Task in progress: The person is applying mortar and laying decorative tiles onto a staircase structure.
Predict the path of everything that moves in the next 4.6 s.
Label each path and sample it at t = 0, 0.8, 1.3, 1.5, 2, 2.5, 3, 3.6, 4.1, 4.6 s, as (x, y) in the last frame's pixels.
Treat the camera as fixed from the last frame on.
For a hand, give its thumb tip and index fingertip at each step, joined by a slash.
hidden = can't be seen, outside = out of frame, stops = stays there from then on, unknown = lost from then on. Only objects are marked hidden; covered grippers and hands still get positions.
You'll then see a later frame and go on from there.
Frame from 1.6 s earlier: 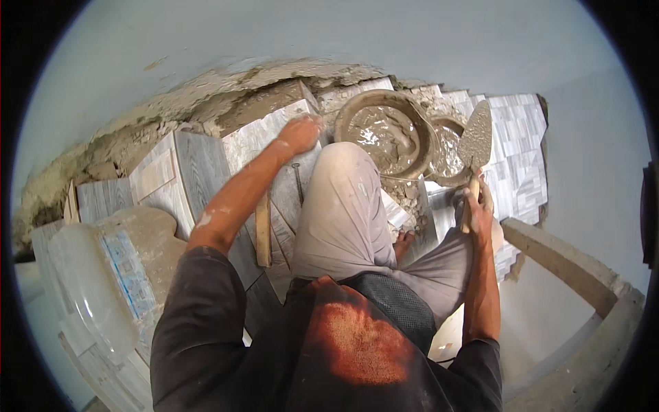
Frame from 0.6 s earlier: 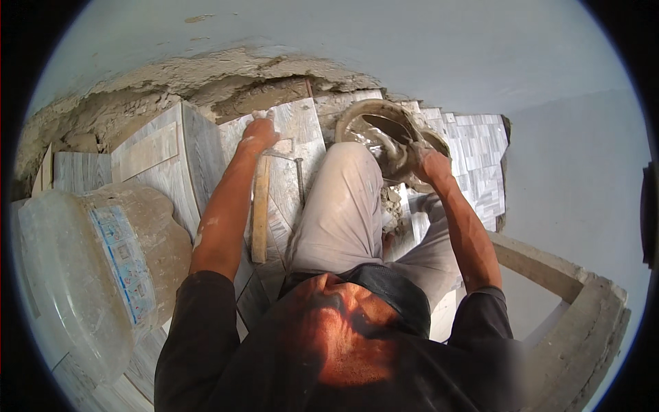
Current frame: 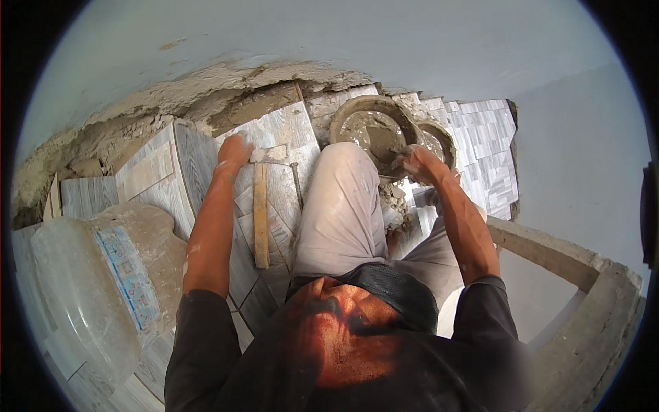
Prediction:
mortar trowel with wooden handle: (391, 148) (402, 144) (397, 145) (389, 154) (406, 150) (370, 131) (356, 123) (355, 117) (355, 126) (358, 123)
left hand: (253, 145)/(246, 135) (267, 168)/(244, 149) (265, 169)/(243, 146) (268, 167)/(246, 147) (266, 168)/(247, 152) (268, 169)/(247, 151) (267, 171)/(246, 154) (263, 172)/(242, 153) stops
right hand: (401, 165)/(402, 164) (418, 164)/(417, 159) (409, 160)/(409, 158) (404, 160)/(400, 160) (424, 170)/(424, 161) (389, 142)/(386, 139) (374, 126)/(374, 128) (379, 123)/(372, 115) (379, 127)/(376, 121) (377, 121)/(371, 122)

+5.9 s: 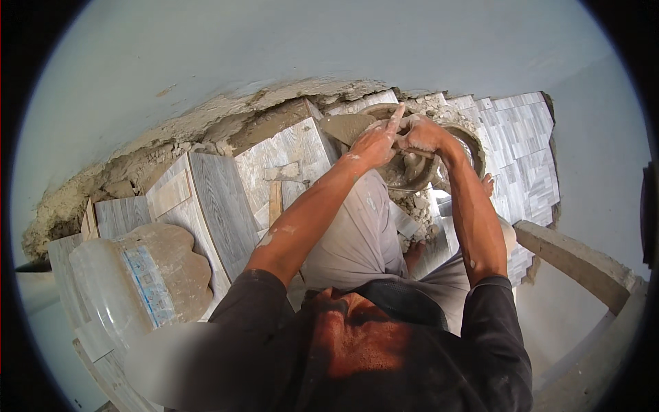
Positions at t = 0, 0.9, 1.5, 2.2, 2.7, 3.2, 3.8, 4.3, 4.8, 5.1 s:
mortar trowel with wooden handle: (366, 130) (367, 132) (364, 129) (367, 132) (365, 132) (366, 136) (377, 122) (342, 127) (347, 125) (350, 136)
left hand: (391, 152)/(399, 105) (392, 143)/(394, 118) (388, 135)/(395, 120) (383, 136)/(397, 122) (385, 141)/(392, 126) (296, 132)/(286, 121) (258, 138)/(242, 151) (277, 162)/(255, 167) stops
right hand: (404, 146)/(397, 140) (440, 89)/(442, 84) (439, 93)/(442, 85) (459, 89)/(455, 82) (399, 126)/(406, 141) (395, 136)/(401, 144) (404, 135)/(406, 127) (368, 142)/(370, 132) (370, 136)/(372, 129) (370, 153)/(375, 149)

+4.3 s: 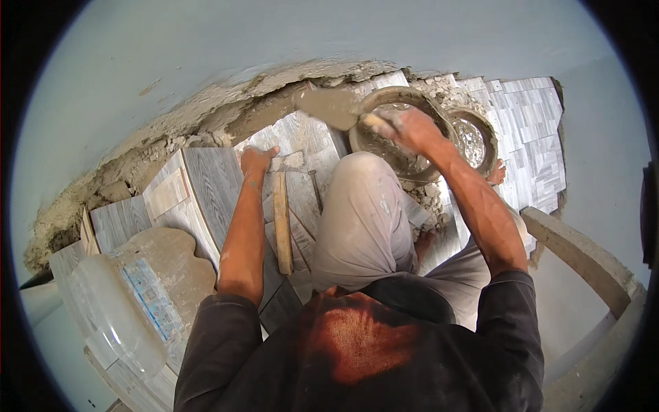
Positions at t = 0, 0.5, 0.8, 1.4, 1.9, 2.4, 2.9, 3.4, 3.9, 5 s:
mortar trowel with wooden handle: (348, 113) (354, 110) (357, 122) (363, 128) (361, 125) (364, 134) (381, 147) (383, 152) (379, 152) (365, 125)
right hand: (378, 129)/(379, 117) (380, 123)/(381, 114) (380, 141)/(384, 136) (381, 137)/(390, 143) (380, 131)/(387, 131) (392, 156)/(392, 147) (416, 176)/(406, 157) (417, 187)/(411, 166) (408, 181)/(399, 166) (386, 148)/(386, 133)

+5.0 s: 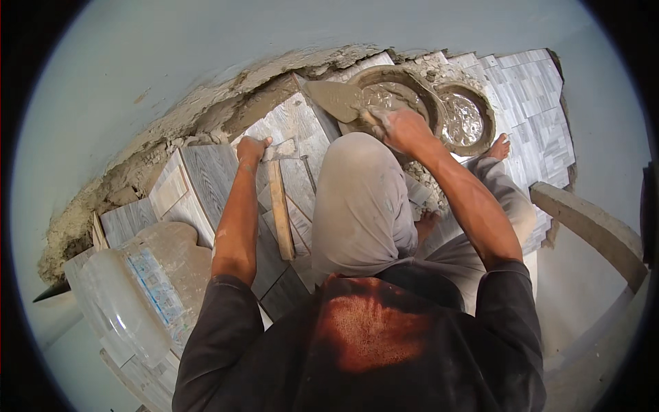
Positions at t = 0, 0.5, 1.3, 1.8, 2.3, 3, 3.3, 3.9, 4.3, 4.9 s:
mortar trowel with wooden handle: (352, 107) (371, 130) (355, 107) (370, 122) (360, 104) (411, 122) (438, 110) (369, 102) (353, 100) (355, 119)
right hand: (376, 127)/(375, 113) (410, 149)/(394, 133) (386, 124)/(379, 107) (417, 145)/(402, 128) (393, 122)/(384, 103) (434, 130)/(438, 133) (470, 131)/(459, 121) (400, 121)/(400, 102) (383, 117)/(384, 99) (390, 133)/(383, 116)

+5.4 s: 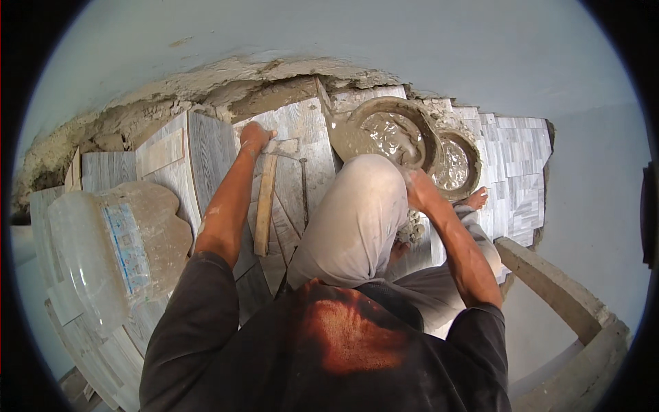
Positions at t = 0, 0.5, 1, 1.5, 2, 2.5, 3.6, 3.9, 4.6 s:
mortar trowel with wooden handle: (362, 149) (378, 171) (435, 168) (357, 118) (376, 178) (394, 200) (427, 144) (375, 141) (380, 192)
right hand: (395, 185)/(390, 164) (422, 212)/(415, 196) (441, 195)/(436, 175) (381, 150)/(384, 131) (415, 220)/(411, 207) (436, 243)/(434, 225) (451, 184)/(450, 165) (399, 171)/(403, 153) (405, 215)/(405, 196)

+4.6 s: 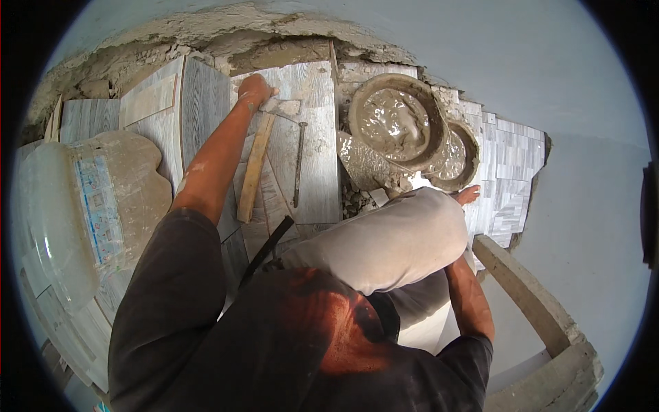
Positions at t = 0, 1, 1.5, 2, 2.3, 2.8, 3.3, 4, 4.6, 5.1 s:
mortar trowel with wooden handle: (379, 170) (395, 150) (364, 103) (358, 99) (365, 104) (373, 104) (366, 97) (393, 83) (419, 125) (451, 135)
right hand: (402, 198)/(404, 178) (451, 136)/(451, 128) (372, 51)/(386, 45) (361, 46)/(377, 43) (373, 47)/(390, 38) (395, 52)/(414, 47) (385, 45)/(402, 38) (433, 49)/(454, 48) (438, 135)/(448, 131) (460, 167)/(459, 149)

